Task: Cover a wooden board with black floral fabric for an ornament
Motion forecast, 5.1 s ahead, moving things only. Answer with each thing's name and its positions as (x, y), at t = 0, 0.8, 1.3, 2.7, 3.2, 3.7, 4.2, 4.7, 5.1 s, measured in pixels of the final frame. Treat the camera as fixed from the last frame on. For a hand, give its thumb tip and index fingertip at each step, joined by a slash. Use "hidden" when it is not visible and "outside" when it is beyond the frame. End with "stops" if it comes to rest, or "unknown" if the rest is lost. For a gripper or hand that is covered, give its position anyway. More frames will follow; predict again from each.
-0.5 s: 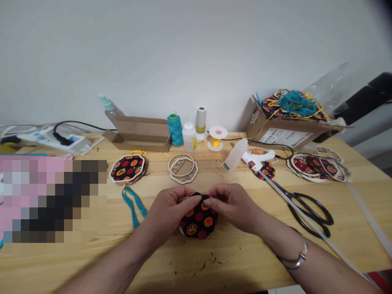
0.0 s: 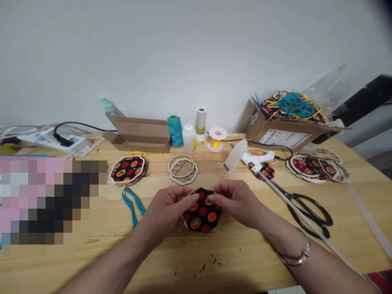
wooden board covered in black floral fabric: (202, 211) (193, 208) (192, 208) (195, 210) (192, 205) (196, 212) (196, 212) (193, 206) (193, 206)
right hand: (209, 198)/(210, 202) (216, 186)/(210, 188) (215, 189)/(208, 187) (213, 197)/(209, 195) (222, 182)/(220, 186) (212, 196)/(208, 194) (216, 189)/(213, 192) (210, 195)/(210, 195) (214, 194)/(211, 197)

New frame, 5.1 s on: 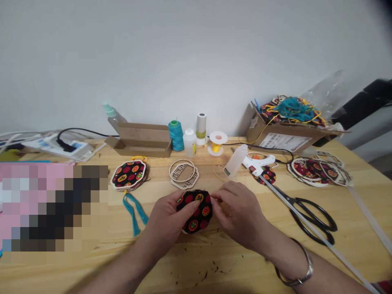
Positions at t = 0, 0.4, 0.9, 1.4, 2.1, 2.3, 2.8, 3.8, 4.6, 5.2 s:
wooden board covered in black floral fabric: (195, 212) (193, 210) (195, 210) (196, 211) (191, 206) (191, 205) (195, 209) (197, 210) (206, 203) (213, 222)
left hand: (203, 200)/(204, 197) (201, 199)/(201, 194) (201, 205)/(206, 200) (202, 209)/(210, 204) (197, 195)/(197, 189) (195, 194)/(195, 187) (201, 198)/(203, 194) (194, 189)/(200, 189) (201, 197)/(206, 197) (207, 211)/(212, 213)
right hand: (215, 199)/(213, 202) (217, 197)/(218, 205) (214, 203)/(218, 211) (214, 204)/(218, 214) (224, 192)/(230, 204) (224, 189)/(219, 192) (207, 204)/(212, 211) (208, 204)/(216, 212) (212, 190)/(216, 196) (207, 204)/(207, 203)

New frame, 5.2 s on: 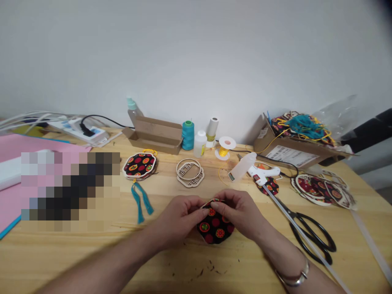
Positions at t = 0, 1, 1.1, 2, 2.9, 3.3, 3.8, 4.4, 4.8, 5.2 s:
wooden board covered in black floral fabric: (215, 221) (216, 219) (216, 218) (213, 208) (208, 193) (210, 190) (210, 192) (201, 199) (204, 209) (202, 212)
left hand: (211, 209)/(215, 213) (210, 207)/(211, 213) (210, 206)/(210, 214) (207, 196)/(208, 200) (205, 195)/(207, 198) (206, 197)/(208, 202) (200, 187)/(205, 195) (202, 190)/(203, 187) (206, 201)/(208, 196) (209, 202)/(209, 204)
right hand: (211, 203)/(211, 203) (213, 201)/(213, 205) (212, 201)/(213, 204) (214, 196)/(211, 197) (215, 195)/(214, 197) (216, 193)/(217, 197) (215, 194)/(215, 198) (212, 201)/(208, 201) (214, 201)/(211, 201) (218, 198)/(216, 192)

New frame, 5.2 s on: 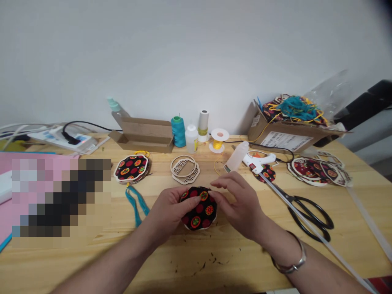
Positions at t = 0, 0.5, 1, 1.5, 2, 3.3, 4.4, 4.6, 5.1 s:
wooden board covered in black floral fabric: (198, 207) (200, 211) (197, 206) (197, 200) (199, 214) (194, 206) stops
left hand: (205, 197)/(206, 199) (206, 201)/(205, 205) (202, 195)/(204, 194) (198, 190)/(200, 184) (208, 203)/(207, 203) (203, 194)/(202, 192) (202, 196)/(204, 191) (202, 195)/(203, 192) (200, 195)/(201, 193)
right hand: (213, 192)/(211, 186) (209, 202)/(206, 201) (220, 183)/(220, 188) (207, 193)/(206, 196) (210, 194)/(207, 203) (210, 196)/(211, 203) (209, 198)/(205, 200) (213, 193)/(207, 199) (212, 198)/(207, 198)

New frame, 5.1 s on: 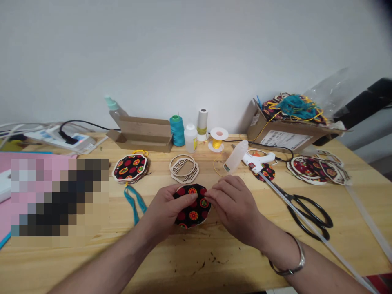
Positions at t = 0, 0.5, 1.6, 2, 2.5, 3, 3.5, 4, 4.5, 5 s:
wooden board covered in black floral fabric: (192, 206) (192, 205) (191, 199) (194, 200) (195, 199) (196, 208) (199, 213) (197, 208) (193, 204) (192, 209)
left hand: (199, 194)/(200, 193) (201, 194)/(200, 193) (196, 187)/(197, 185) (195, 186)/(198, 184) (194, 186)/(198, 183) (201, 192)/(202, 192) (205, 199)/(205, 199) (201, 195)/(202, 191) (197, 191)/(198, 185) (200, 196)/(201, 191)
right hand: (211, 198)/(206, 197) (212, 197)/(208, 198) (207, 194)/(207, 199) (213, 187)/(212, 199) (207, 197)/(214, 204) (207, 195)/(211, 206) (210, 190)/(218, 205) (207, 197)/(208, 204) (210, 189)/(213, 203) (208, 201)/(207, 206)

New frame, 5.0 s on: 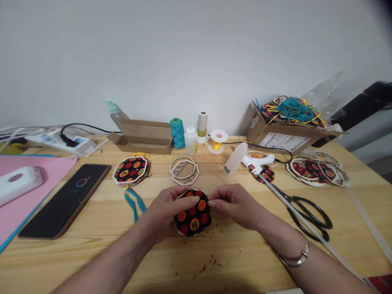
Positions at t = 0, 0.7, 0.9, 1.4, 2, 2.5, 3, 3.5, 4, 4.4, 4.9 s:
wooden board covered in black floral fabric: (193, 212) (193, 210) (193, 210) (194, 212) (195, 211) (200, 219) (200, 221) (194, 208) (195, 207) (196, 208) (192, 204)
left hand: (201, 198)/(202, 193) (202, 197)/(203, 196) (203, 198)/(203, 195) (204, 200)/(205, 198) (205, 199)/(205, 196) (209, 209)/(211, 207) (211, 212)/(213, 212) (202, 196)/(203, 193) (200, 194)/(202, 192) (203, 198)/(203, 191) (200, 193)/(199, 186)
right hand: (209, 203)/(208, 208) (213, 194)/(208, 197) (211, 196)/(209, 199) (211, 198)/(209, 200) (216, 191)/(215, 196) (209, 199)/(206, 198) (208, 204)/(204, 203) (214, 187)/(211, 198) (207, 193)/(211, 206) (208, 193)/(212, 207) (211, 196)/(208, 194)

